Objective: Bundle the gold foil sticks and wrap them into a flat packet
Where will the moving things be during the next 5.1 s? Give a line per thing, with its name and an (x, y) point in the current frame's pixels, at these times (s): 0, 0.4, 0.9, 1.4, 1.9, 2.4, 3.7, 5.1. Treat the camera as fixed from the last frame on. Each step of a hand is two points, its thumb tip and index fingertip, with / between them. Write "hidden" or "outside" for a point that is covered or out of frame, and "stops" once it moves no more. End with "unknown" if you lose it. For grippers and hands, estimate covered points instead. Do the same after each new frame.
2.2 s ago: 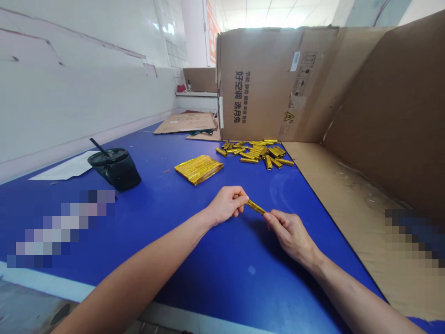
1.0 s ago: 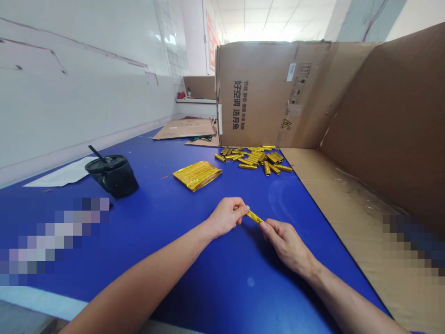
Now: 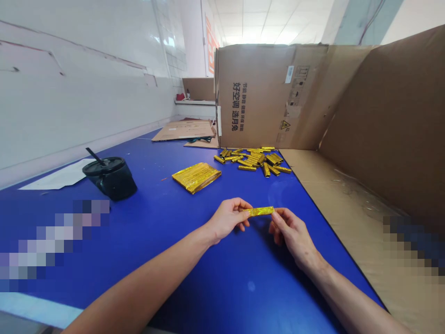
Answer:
folded gold foil piece: (260, 212) (259, 219) (257, 221) (259, 222) (259, 227) (261, 229) (256, 211) (261, 227)
left hand: (253, 213)/(252, 210) (255, 215)/(254, 216) (252, 214)/(255, 214) (256, 223)/(260, 212) (258, 228)/(263, 222) (258, 224)/(261, 225) (249, 210)/(247, 212) (261, 223)/(263, 226)
right hand: (272, 213)/(270, 216) (269, 216)/(267, 220) (270, 219)/(271, 215) (271, 219)/(271, 215) (269, 220)/(270, 222) (273, 219)/(273, 220) (266, 226)/(267, 220) (272, 218)/(271, 223)

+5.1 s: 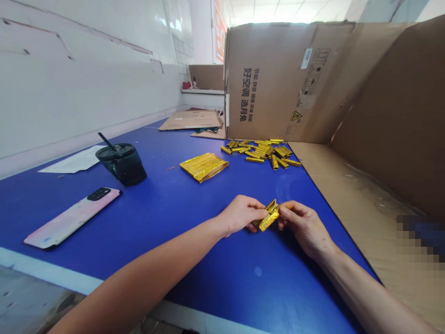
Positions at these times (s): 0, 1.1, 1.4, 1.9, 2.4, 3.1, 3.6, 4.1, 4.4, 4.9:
folded gold foil piece: (268, 216) (269, 225) (270, 227) (272, 226) (275, 221) (274, 218) (274, 218) (281, 240) (286, 247) (268, 200)
left hand: (269, 213)/(270, 216) (268, 220)/(271, 223) (265, 220)/(271, 224) (267, 224)/(277, 223) (268, 222)/(282, 221) (269, 221)/(283, 219) (272, 226)/(287, 221) (277, 225)/(272, 219) (280, 233)/(272, 231) (257, 200)/(260, 202)
right hand: (281, 209)/(279, 213) (275, 213)/(275, 212) (272, 216)/(275, 217) (276, 213)/(279, 218) (280, 211)/(281, 212) (281, 209)/(281, 208) (282, 207)/(284, 207) (278, 221)/(277, 218) (277, 226)/(277, 223) (283, 206)/(281, 204)

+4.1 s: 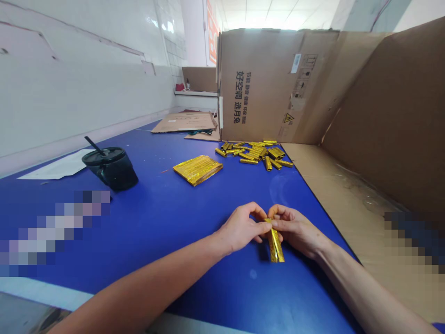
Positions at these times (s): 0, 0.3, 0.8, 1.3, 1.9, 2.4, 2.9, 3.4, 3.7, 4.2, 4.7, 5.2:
folded gold foil piece: (275, 241) (280, 248) (261, 202) (262, 204) (261, 212) (263, 211) (264, 210) (264, 217) stops
left hand: (271, 226)/(266, 221) (274, 234)/(266, 233) (251, 202)/(254, 204) (254, 204)/(251, 207) (257, 209)/(259, 211) (258, 208)/(260, 212) (258, 212)/(259, 210) (262, 218)/(263, 213) (262, 218)/(264, 214) (262, 211)/(260, 213) (262, 216)/(262, 216) (264, 216)/(268, 208)
right hand: (271, 223)/(270, 219) (270, 227)/(271, 224) (276, 207)/(275, 205) (276, 208)/(276, 209) (274, 210)/(274, 213) (277, 209)/(277, 210) (277, 208)/(276, 208) (272, 213)/(274, 212) (272, 212)/(276, 204) (271, 215)/(274, 214) (271, 214)/(277, 207) (272, 213)/(270, 208)

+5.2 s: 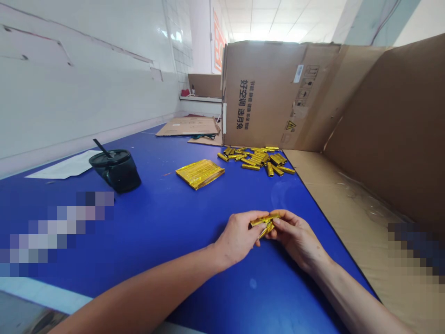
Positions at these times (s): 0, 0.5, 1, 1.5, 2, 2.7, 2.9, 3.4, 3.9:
left hand: (266, 224)/(270, 216) (264, 226)/(273, 212) (264, 224)/(272, 208) (267, 225)/(276, 216) (265, 228)/(277, 217) (266, 227)/(278, 217) (265, 230)/(278, 220) (263, 229)/(276, 219) (260, 231)/(273, 219)
right hand: (274, 220)/(272, 215) (277, 216)/(275, 215) (269, 223)/(270, 216) (269, 228)/(260, 215) (269, 230)/(258, 220) (271, 227)/(261, 220) (270, 228)/(261, 221) (271, 228)/(263, 227) (271, 228)/(265, 229)

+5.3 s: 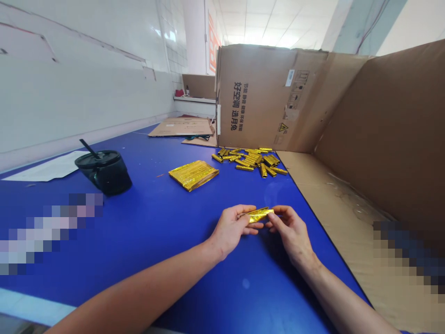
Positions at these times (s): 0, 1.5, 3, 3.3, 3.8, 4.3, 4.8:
folded gold foil piece: (259, 214) (257, 223) (253, 223) (254, 222) (255, 223) stops
left hand: (254, 215)/(257, 208) (257, 229)/(268, 217) (255, 221)/(261, 219) (257, 218)/(257, 215) (259, 220)/(256, 216) (255, 213)/(252, 217) (256, 217)/(254, 221)
right hand: (269, 214)/(270, 211) (266, 218)/(267, 224) (267, 220)/(267, 211) (266, 220)/(264, 219) (266, 221)/(263, 221) stops

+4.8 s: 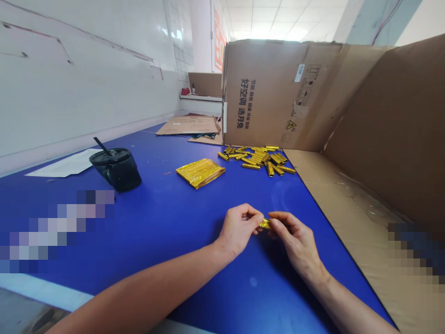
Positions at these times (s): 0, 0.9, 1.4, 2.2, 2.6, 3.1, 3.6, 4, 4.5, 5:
folded gold foil piece: (264, 224) (269, 218) (266, 219) (264, 218) (262, 218) (260, 212) (263, 215) (263, 217) (263, 220) (269, 210)
left hand: (264, 216)/(262, 219) (269, 220)/(263, 214) (265, 215)/(261, 213) (267, 215)/(262, 216) (261, 207)/(261, 213) (261, 212)/(260, 209) (263, 212)/(261, 210) (265, 215)/(263, 212) (266, 215)/(262, 218) (252, 204)/(248, 212)
right hand: (272, 222)/(269, 219) (270, 222)/(271, 211) (270, 221)/(266, 222) (269, 223)/(264, 220) (274, 219)/(267, 216) (281, 213)/(273, 211) (273, 217)/(268, 212) (269, 221)/(265, 219) (270, 222)/(264, 218) (280, 208)/(278, 214)

